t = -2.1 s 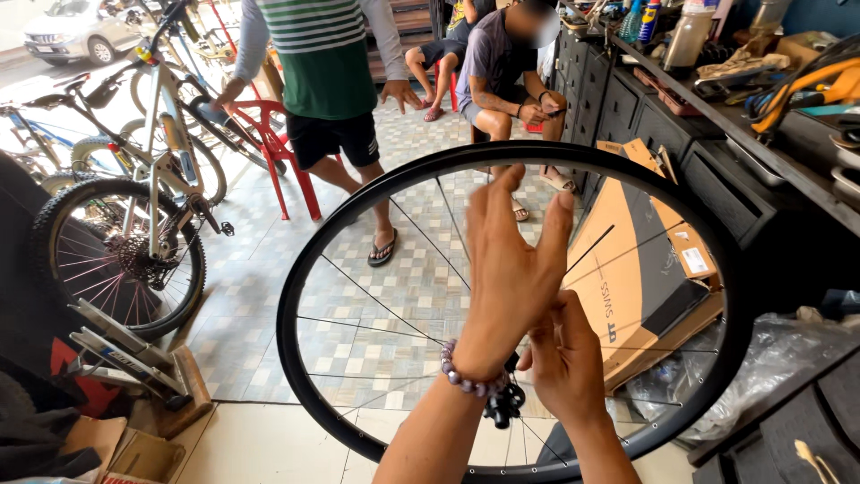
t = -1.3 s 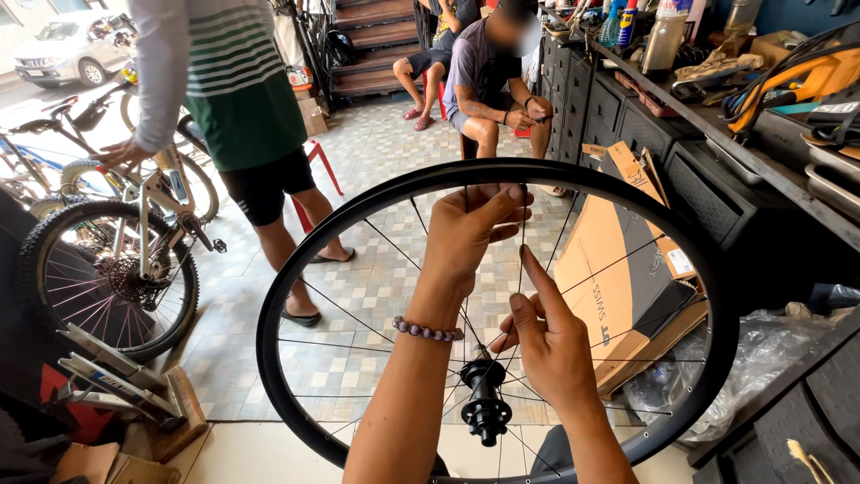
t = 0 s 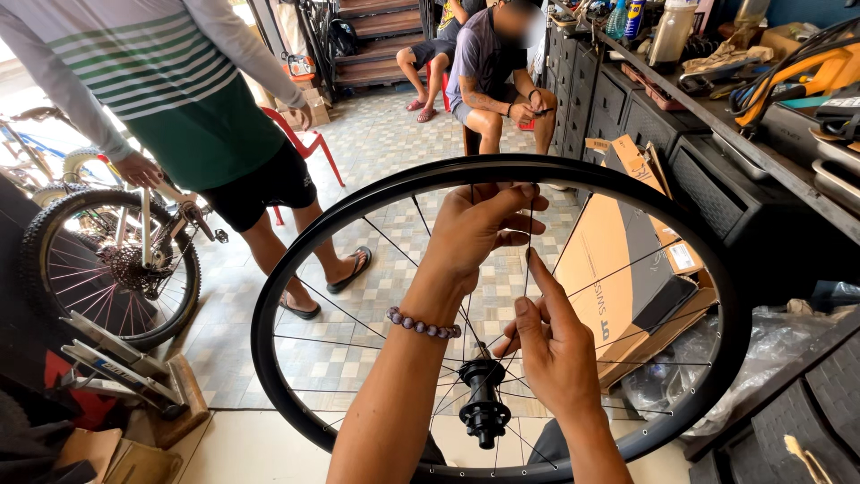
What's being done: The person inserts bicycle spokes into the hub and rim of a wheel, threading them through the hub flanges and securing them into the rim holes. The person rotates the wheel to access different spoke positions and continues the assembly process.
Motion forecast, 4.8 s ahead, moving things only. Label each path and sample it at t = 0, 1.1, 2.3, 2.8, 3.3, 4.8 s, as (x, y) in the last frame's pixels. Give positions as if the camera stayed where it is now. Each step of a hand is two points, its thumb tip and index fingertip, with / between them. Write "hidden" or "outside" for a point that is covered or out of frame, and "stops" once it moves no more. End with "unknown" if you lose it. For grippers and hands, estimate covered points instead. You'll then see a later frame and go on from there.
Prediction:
black bicycle wheel: (497, 336) (498, 337) (500, 332) (500, 334) (493, 328) (495, 297)
left hand: (525, 188)/(528, 190) (526, 191)/(536, 193) (540, 196)/(542, 195) (538, 202)/(543, 200) (533, 204)/(489, 169) (456, 321)/(470, 314)
right hand: (516, 304)/(528, 255) (511, 304)/(526, 253) (512, 309)/(529, 257) (512, 308)/(530, 257) (552, 327)/(583, 280) (706, 226)/(685, 245)

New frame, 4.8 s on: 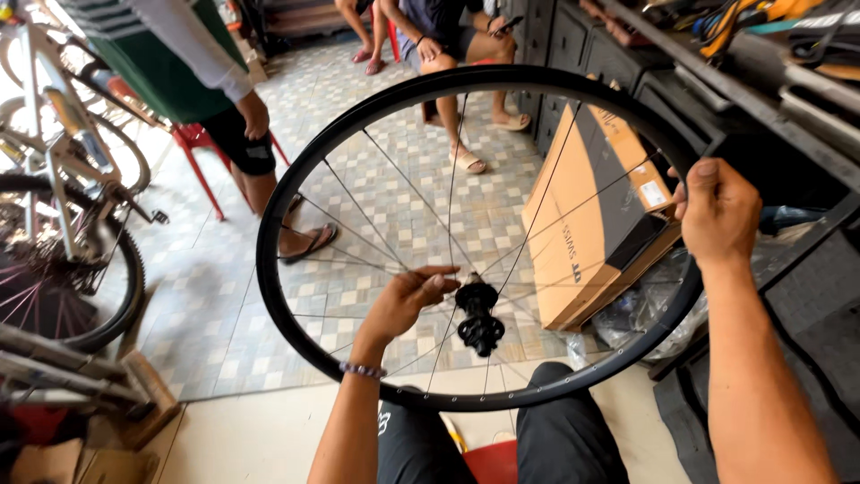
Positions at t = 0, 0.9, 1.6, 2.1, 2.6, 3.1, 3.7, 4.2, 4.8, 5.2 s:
black bicycle wheel: (481, 249) hidden hidden (438, 252) (435, 252) (538, 247) (478, 248) stops
thin black spoke: hidden hidden hidden hidden outside outside (468, 273) (464, 271) (469, 246) (544, 260)
right hand: (703, 159)/(677, 181) outside outside outside outside (761, 355)/(756, 336) (490, 294)/(495, 292) (491, 290)/(497, 289) (473, 284)/(475, 290) (567, 285)/(573, 267)

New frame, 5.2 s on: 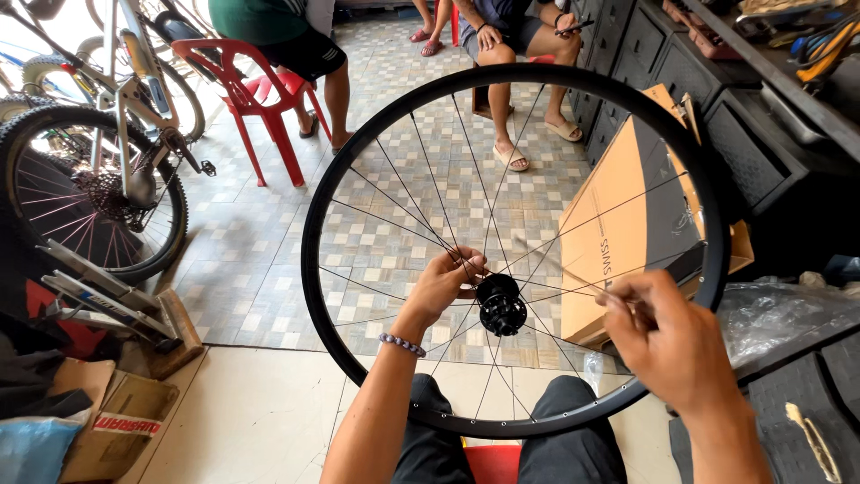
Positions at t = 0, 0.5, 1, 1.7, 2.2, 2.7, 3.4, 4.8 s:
thin black spoke: (585, 280) (501, 420) (486, 415) (472, 391) (468, 338) (463, 327) (458, 311) (454, 295)
left hand: (479, 257)/(481, 260) (478, 255)/(477, 257) (480, 255)/(479, 259) (481, 257)/(481, 261) (480, 258)/(486, 270) (477, 259)/(483, 271) (479, 261)/(475, 260) (441, 254)/(459, 246)
right hand: (607, 308)/(614, 290) (537, 397)/(536, 373) (530, 399)/(523, 371) (508, 385)/(501, 354) (496, 344)/(490, 315) (502, 367)/(499, 348) (496, 335)/(506, 323) (487, 333)/(509, 288)

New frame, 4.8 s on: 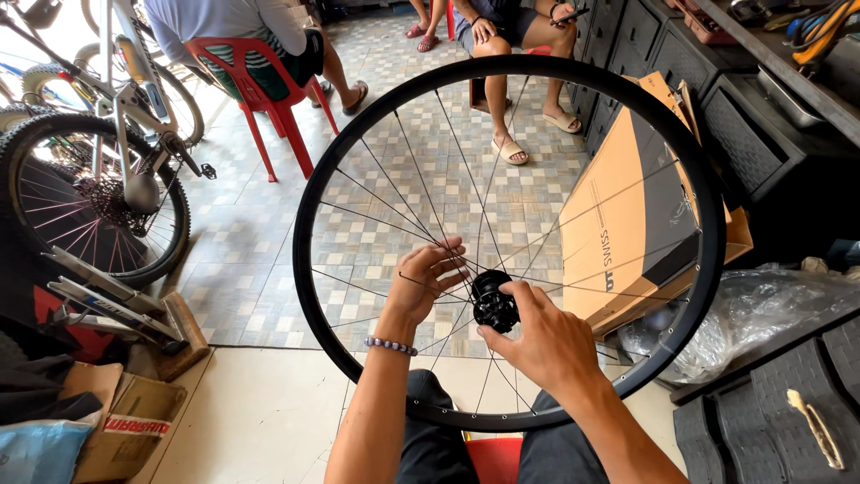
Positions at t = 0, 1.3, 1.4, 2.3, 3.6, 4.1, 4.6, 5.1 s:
thin black spoke: (450, 294) (446, 306) (442, 311) hidden hidden (545, 265) (520, 256) (519, 264)
left hand: (438, 253)/(456, 244) (415, 234)/(407, 220) (417, 238)/(409, 213) (422, 241)/(434, 209) (501, 308)/(523, 274) (506, 301)/(516, 272) (514, 312)/(516, 259) (514, 313)/(516, 265)
right hand: (484, 332)/(506, 286) (478, 347)/(511, 300) (479, 349)/(512, 309) (488, 128)/(495, 120) (634, 340)/(623, 332) (551, 250)/(545, 250) (520, 254)/(510, 260) (521, 255)/(513, 257)

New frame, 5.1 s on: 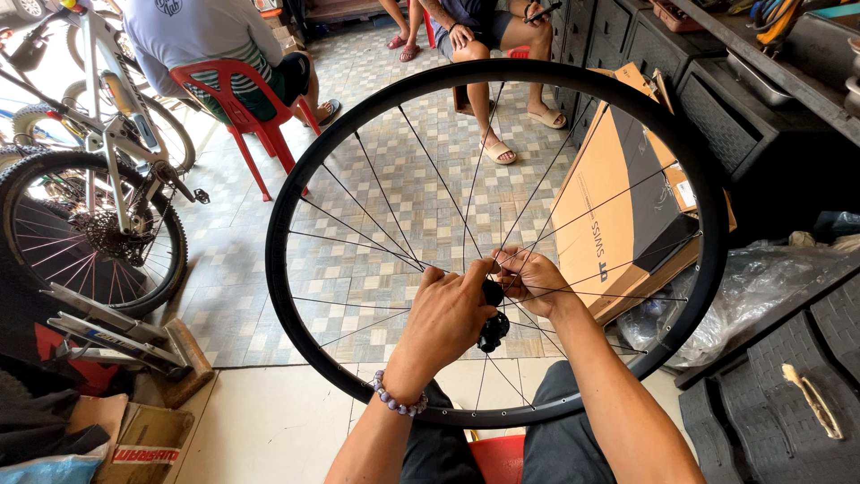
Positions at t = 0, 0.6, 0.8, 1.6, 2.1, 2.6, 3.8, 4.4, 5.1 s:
black bicycle wheel: (494, 250) (493, 252) (494, 253) (491, 253) (489, 255) (485, 267) (483, 255) stops
thin black spoke: (501, 262) hidden hidden (501, 404) (506, 388) hidden hidden hidden hidden
left hand: (493, 311)/(490, 264) (513, 332)/(492, 265) (519, 363)/(492, 265) (490, 305)/(500, 253) (488, 301)/(498, 254) (486, 295)/(488, 256) (505, 277)/(482, 281) (506, 265)/(492, 276) (503, 269)/(491, 284)
right hand: (503, 253)/(495, 255) (506, 279)/(501, 282) (521, 307)/(528, 315) (507, 421)/(488, 400) (519, 450)/(497, 436) (603, 401)/(589, 391) (521, 222)/(503, 230) (505, 293)/(503, 314) (532, 254)/(511, 234)

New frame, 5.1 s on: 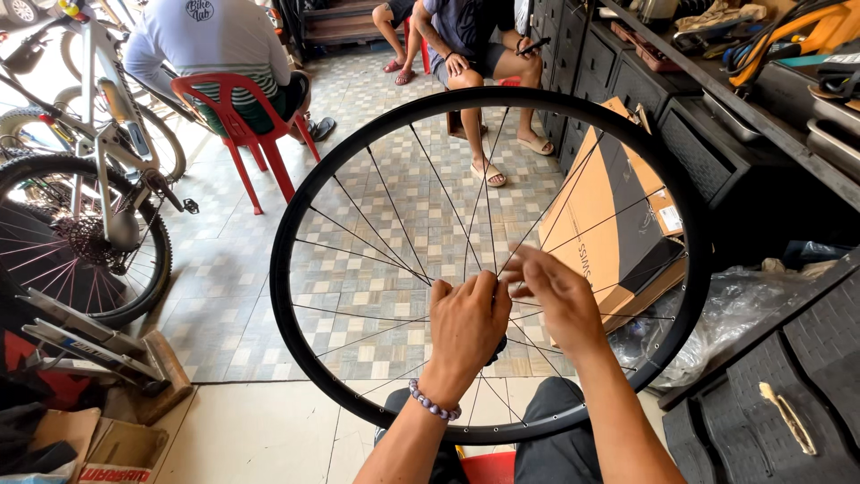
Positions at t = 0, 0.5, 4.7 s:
left hand: (504, 282)/(493, 296) (452, 154)/(414, 135) unknown
right hand: (532, 268)/(512, 250) (520, 234)/(503, 234) outside

